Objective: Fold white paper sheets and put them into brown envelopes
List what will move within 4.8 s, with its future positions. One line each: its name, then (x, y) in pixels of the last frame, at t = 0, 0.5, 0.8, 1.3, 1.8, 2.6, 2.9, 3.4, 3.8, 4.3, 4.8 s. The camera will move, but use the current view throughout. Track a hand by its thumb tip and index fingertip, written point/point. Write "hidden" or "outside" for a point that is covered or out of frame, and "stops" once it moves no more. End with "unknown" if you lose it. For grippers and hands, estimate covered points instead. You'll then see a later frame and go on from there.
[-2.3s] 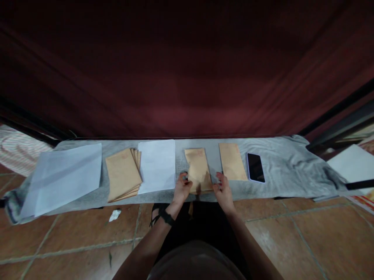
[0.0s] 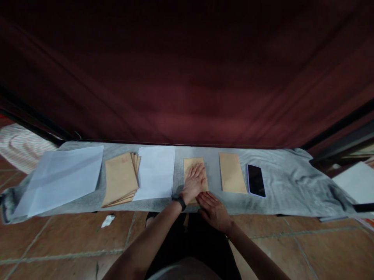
left hand: (205, 180)/(207, 170) (202, 177)/(204, 168) (199, 194)/(203, 183) (192, 211)/(199, 200) (187, 203)/(196, 197) (188, 202)/(193, 197) (189, 201)/(194, 197) (189, 201)/(194, 196) (189, 201)/(193, 197) (189, 198)/(193, 196) (194, 209)/(197, 198)
right hand: (201, 212)/(195, 198) (205, 209)/(198, 195) (208, 209)/(200, 194) (205, 210)/(198, 198) (203, 204)/(197, 197) (196, 181)/(193, 171) (189, 177)/(184, 170) (194, 188)/(190, 178) (201, 204)/(196, 197) (203, 198)/(202, 197) (200, 201)/(197, 195)

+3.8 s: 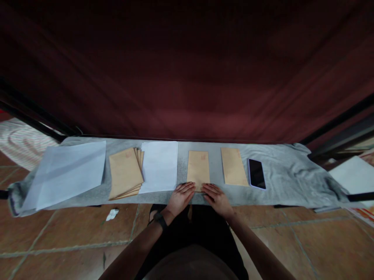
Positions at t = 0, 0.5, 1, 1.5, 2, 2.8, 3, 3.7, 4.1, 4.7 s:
left hand: (194, 194)/(197, 190) (193, 191)/(197, 189) (198, 201)/(201, 191) (193, 202)/(195, 189) (205, 198)/(205, 184) (207, 170)/(209, 161) (207, 165)/(208, 157) (205, 187)/(208, 178) (199, 197)/(201, 185) (198, 187)/(196, 174)
right hand: (205, 196)/(200, 190) (207, 191)/(205, 190) (204, 193)/(201, 187) (201, 203)/(201, 191) (207, 203)/(204, 192) (207, 202)/(205, 190) (207, 202)/(205, 189) (207, 202)/(206, 190) (208, 203)/(206, 190) (204, 195)/(204, 184)

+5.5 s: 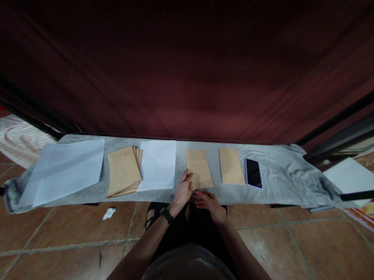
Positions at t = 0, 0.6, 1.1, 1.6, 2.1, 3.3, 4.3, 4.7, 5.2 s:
left hand: (190, 183)/(194, 173) (205, 166)/(206, 158) (205, 179)/(209, 171) (194, 191)/(203, 187) (196, 199)/(201, 192) (202, 203)/(205, 189) (202, 202)/(204, 189) (200, 202)/(202, 189) (190, 190)/(193, 183)
right hand: (200, 190)/(195, 192) (200, 196)/(201, 182) (206, 194)/(204, 181) (208, 192)/(207, 180) (199, 192)/(195, 183) (194, 166)/(190, 159) (200, 181)/(198, 169) (203, 194)/(200, 181) (210, 190)/(210, 182)

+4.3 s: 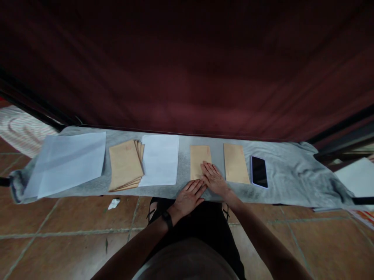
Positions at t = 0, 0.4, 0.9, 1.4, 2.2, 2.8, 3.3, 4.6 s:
brown envelope: (202, 165) (201, 165) (201, 165) (203, 163) (236, 162) stops
white paper sheet: (160, 159) (160, 159) (160, 159) (160, 159) (160, 159) (160, 159) (162, 159) (199, 166)
left hand: (204, 200)/(207, 187) (203, 200)/(205, 187) (192, 187)/(195, 180) (195, 183)/(195, 171) (172, 182)/(170, 173) (164, 185)/(169, 179) (173, 178)/(176, 176) (180, 175)/(182, 166)
right hand: (203, 178)/(201, 165) (205, 192)/(203, 178) (213, 188)/(214, 179) (217, 179)/(219, 179) (246, 178)/(249, 177) (220, 182)/(217, 175) (218, 182)/(216, 176) (215, 175)/(213, 169)

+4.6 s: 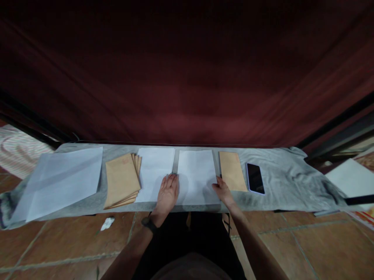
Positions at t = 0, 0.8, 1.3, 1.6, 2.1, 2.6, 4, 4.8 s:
left hand: (178, 187)/(180, 177) (187, 190)/(184, 178) (198, 177)/(200, 165) (193, 167)/(194, 158) (191, 160)/(190, 152) (189, 159)/(186, 152) (189, 211)/(191, 197) (182, 205)/(187, 197)
right hand: (213, 184)/(211, 178) (203, 192)/(208, 179) (199, 174)/(198, 165) (195, 165)/(195, 158) (200, 158)/(201, 152) (201, 157)/(205, 151) (205, 209)/(204, 195) (212, 206)/(210, 195)

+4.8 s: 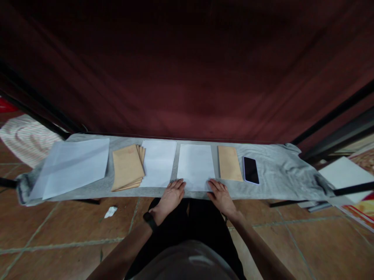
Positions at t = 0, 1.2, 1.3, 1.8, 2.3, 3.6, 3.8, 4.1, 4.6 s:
left hand: (182, 190)/(187, 184) (178, 190)/(182, 189) (179, 186)/(180, 187) (180, 169)/(178, 176) (181, 163)/(179, 165) (182, 162)/(180, 164) (181, 162)/(179, 163) (193, 165)/(193, 158) (193, 166)/(190, 158)
right hand: (210, 193)/(208, 183) (215, 191)/(210, 188) (215, 188)/(211, 187) (213, 176)/(214, 178) (212, 169)/(215, 172) (197, 170)/(200, 161) (197, 170)/(200, 161) (199, 170)/(200, 161) (200, 169)/(202, 161)

